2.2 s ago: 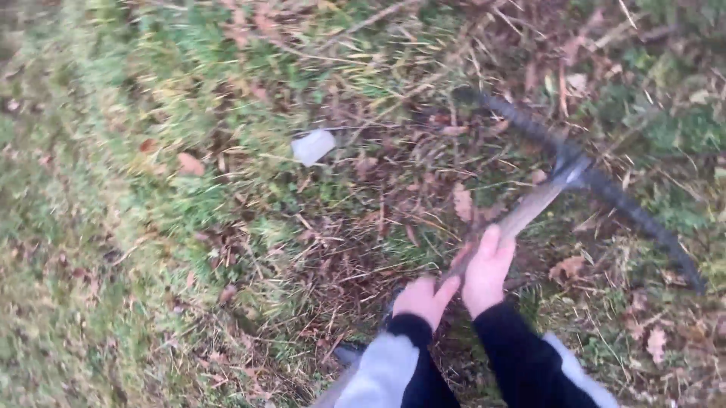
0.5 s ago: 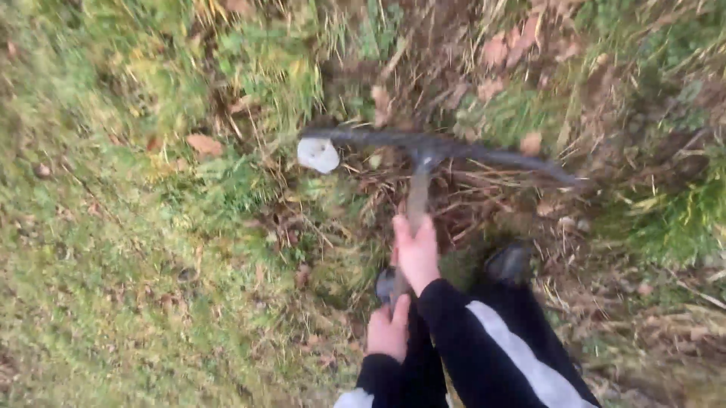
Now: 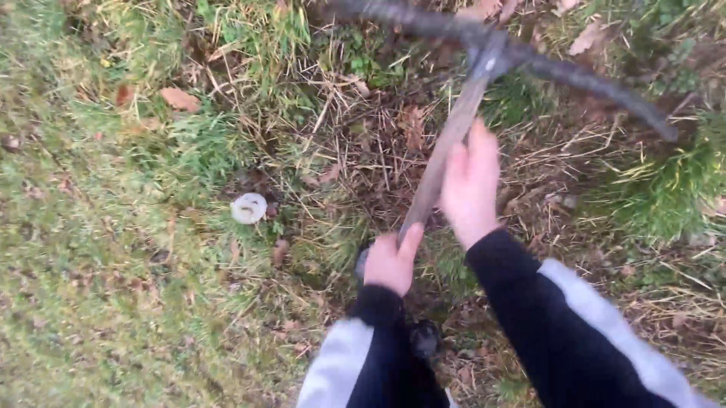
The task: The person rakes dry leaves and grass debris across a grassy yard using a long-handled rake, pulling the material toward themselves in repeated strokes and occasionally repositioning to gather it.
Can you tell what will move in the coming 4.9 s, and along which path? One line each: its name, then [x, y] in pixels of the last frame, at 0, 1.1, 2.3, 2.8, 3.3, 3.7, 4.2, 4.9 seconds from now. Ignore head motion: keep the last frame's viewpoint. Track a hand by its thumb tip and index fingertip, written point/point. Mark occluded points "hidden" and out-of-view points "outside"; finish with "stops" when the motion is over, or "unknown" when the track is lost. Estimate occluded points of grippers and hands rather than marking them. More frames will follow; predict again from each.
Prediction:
black rake with wooden handle: [480, 74] [460, 195] [354, 287] [353, 292] [353, 335] [358, 315] [325, 338] [358, 362]
white plastic cup: [248, 209] [248, 209] [248, 209] [235, 222] [221, 237] [122, 341] stops
pile of dry leaves and grass debris: [380, 159] [380, 159] [380, 159] [370, 315] [354, 351] [316, 354] [324, 339] [318, 348]
left hand: [419, 225]/[412, 254] [411, 311]/[409, 330] [343, 322]/[350, 315] [335, 367]/[342, 378] outside [348, 399]/[354, 406] outside outside
right hand: [464, 148]/[461, 122] [416, 270]/[418, 276] [363, 271]/[359, 269] [348, 322]/[346, 325] [337, 388]/[340, 394] [338, 371]/[341, 381] [318, 377]/[309, 380] [324, 406]/[321, 406]

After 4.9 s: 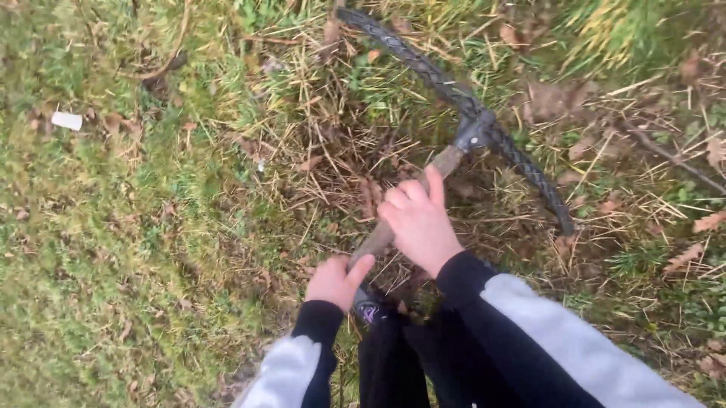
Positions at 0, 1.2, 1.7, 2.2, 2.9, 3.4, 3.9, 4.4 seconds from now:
black rake with wooden handle: [463, 147] [547, 194] [658, 213] [529, 243] [532, 253] [510, 257] [352, 292] [354, 246]
long thin branch: [675, 160] [675, 160] [675, 160] [478, 229] [468, 237] [453, 240] outside [307, 385]
pile of dry leaves and grass debris: [363, 159] [363, 159] [363, 159] [363, 159] [363, 159] [363, 159] [318, 255] [228, 320]
left hand: [376, 257]/[357, 274] [447, 274]/[430, 295] [552, 267]/[504, 275] [443, 293]/[410, 304] [452, 302]/[422, 312] [432, 310]/[413, 317] [304, 366]/[297, 376] [311, 317]/[325, 322]
right hand: [393, 211]/[387, 214] [479, 249]/[469, 244] [560, 248]/[550, 240] [463, 277]/[454, 268] [473, 274]/[460, 270] [461, 278]/[449, 279] [318, 348]/[313, 345] [329, 298]/[322, 296]

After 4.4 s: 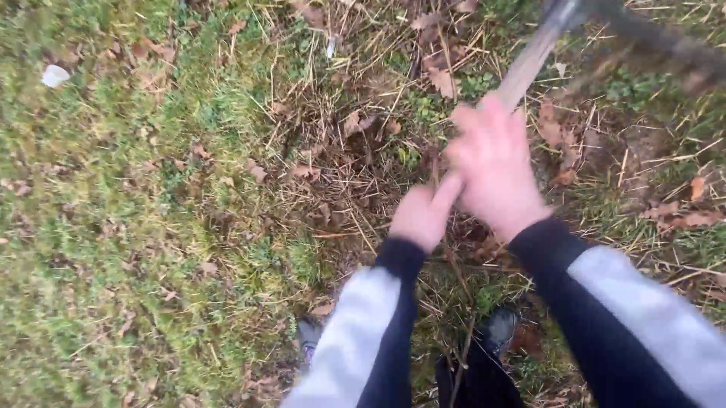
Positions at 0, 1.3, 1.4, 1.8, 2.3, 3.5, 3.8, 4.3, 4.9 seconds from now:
black rake with wooden handle: [556, 23] [530, 160] [527, 198] [395, 276] [392, 251] [230, 301] [210, 266] [263, 183] [330, 150]
long thin branch: [462, 283] [448, 303] [444, 320] [434, 334] [414, 329] [243, 373] [243, 373] [243, 373] hidden
pile of dry leaves and grass debris: [346, 170] [346, 170] [346, 170] [314, 248] [287, 246] [234, 290] [199, 247] stops
left hand: [463, 171]/[461, 207] [436, 259]/[420, 275] [441, 276]/[419, 294] [321, 359]/[317, 385] [315, 355]/[310, 373] [173, 387]/outside [159, 357]/[146, 386] [196, 267]/[204, 278] [244, 185]/[235, 208]
right hand: [465, 172]/[460, 163] [457, 245]/[446, 240] [462, 267]/[447, 258] [333, 352]/[331, 353] [328, 339]/[323, 339] [185, 374]/[183, 374] [172, 339]/[172, 340] [226, 248]/[223, 246] [328, 179]/[326, 176]

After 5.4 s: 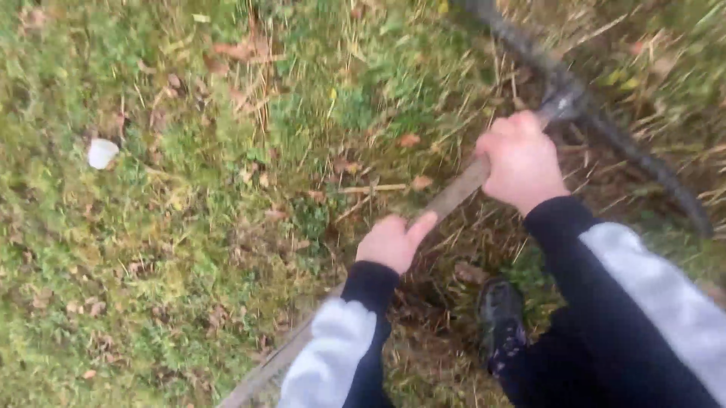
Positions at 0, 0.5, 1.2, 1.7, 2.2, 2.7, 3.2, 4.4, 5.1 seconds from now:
black rake with wooden handle: [550, 113] [378, 265] [579, 214] [413, 300] [585, 354] [483, 351] [504, 338] [344, 353] [355, 299]
pile of dry leaves and grass debris: [420, 312] [406, 287] [394, 304] [375, 292] [379, 290] [379, 290] [379, 290] [345, 346] [313, 355]
left hand: [434, 212]/[414, 244] [324, 369]/[315, 392] [462, 296]/[446, 324] [333, 385]/[318, 405] [527, 381]/[490, 393] outside [418, 397]/outside outside [286, 343]/[272, 353]
right hand: [494, 166]/[488, 163] [351, 316]/[349, 311] [523, 249]/[516, 250] [382, 344]/[374, 345] [601, 348]/[587, 340] [441, 383]/[436, 383] [447, 375]/[449, 376] [307, 390]/[303, 388] [344, 308]/[344, 310]

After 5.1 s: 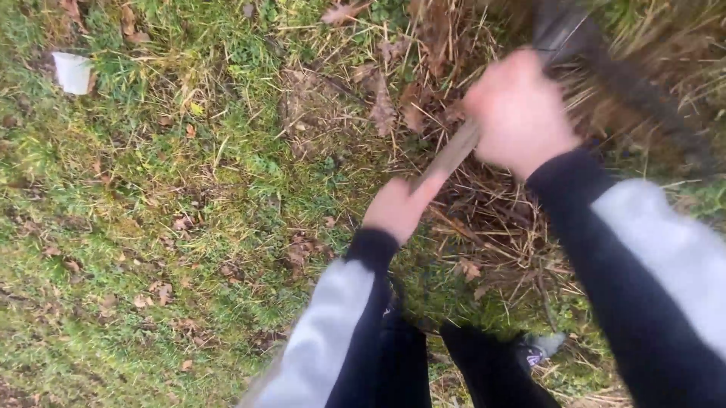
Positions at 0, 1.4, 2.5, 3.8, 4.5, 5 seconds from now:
black rake with wooden handle: [550, 51] [648, 206] [698, 276] [428, 292] [364, 266] [277, 300]
pile of dry leaves and grass debris: [476, 193] [476, 193] [476, 193] [380, 278] [370, 270] [305, 293]
left hand: [447, 170]/[420, 207] [538, 294]/[497, 298] [574, 335]/[548, 348] [367, 353]/[350, 356] [317, 332]/[311, 347] [259, 381]/[258, 399]
right hand: [500, 119]/[499, 124] [580, 248]/[571, 246] [611, 293]/[614, 293] [399, 317]/[389, 313] [337, 296]/[335, 299] [254, 349]/[249, 343]

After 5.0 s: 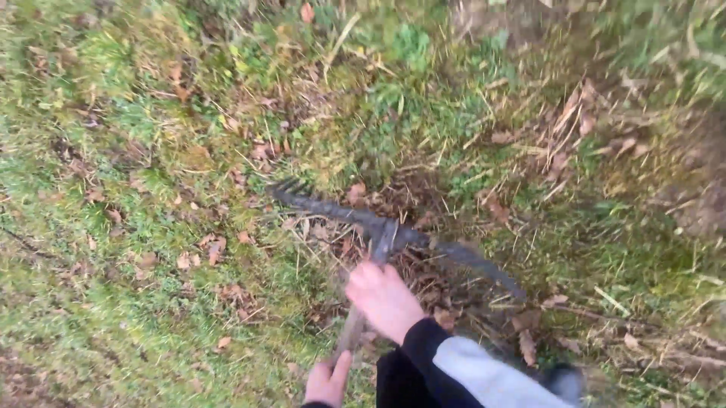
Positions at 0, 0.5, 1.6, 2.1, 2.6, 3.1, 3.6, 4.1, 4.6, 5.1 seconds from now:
black rake with wooden handle: [381, 249] outside outside outside outside outside outside outside outside outside
white plastic cup: outside outside outside outside outside outside outside outside outside [198, 19]
pile of dry leaves and grass debris: [397, 255] [358, 224] [358, 224] [358, 224] [358, 224] hidden hidden hidden hidden hidden
left hand: [349, 352]/[345, 377] [437, 112]/[419, 150] outside outside outside outside outside outside outside outside/[77, 37]
right hand: [363, 300]/[358, 292] [453, 67]/[443, 60] unknown

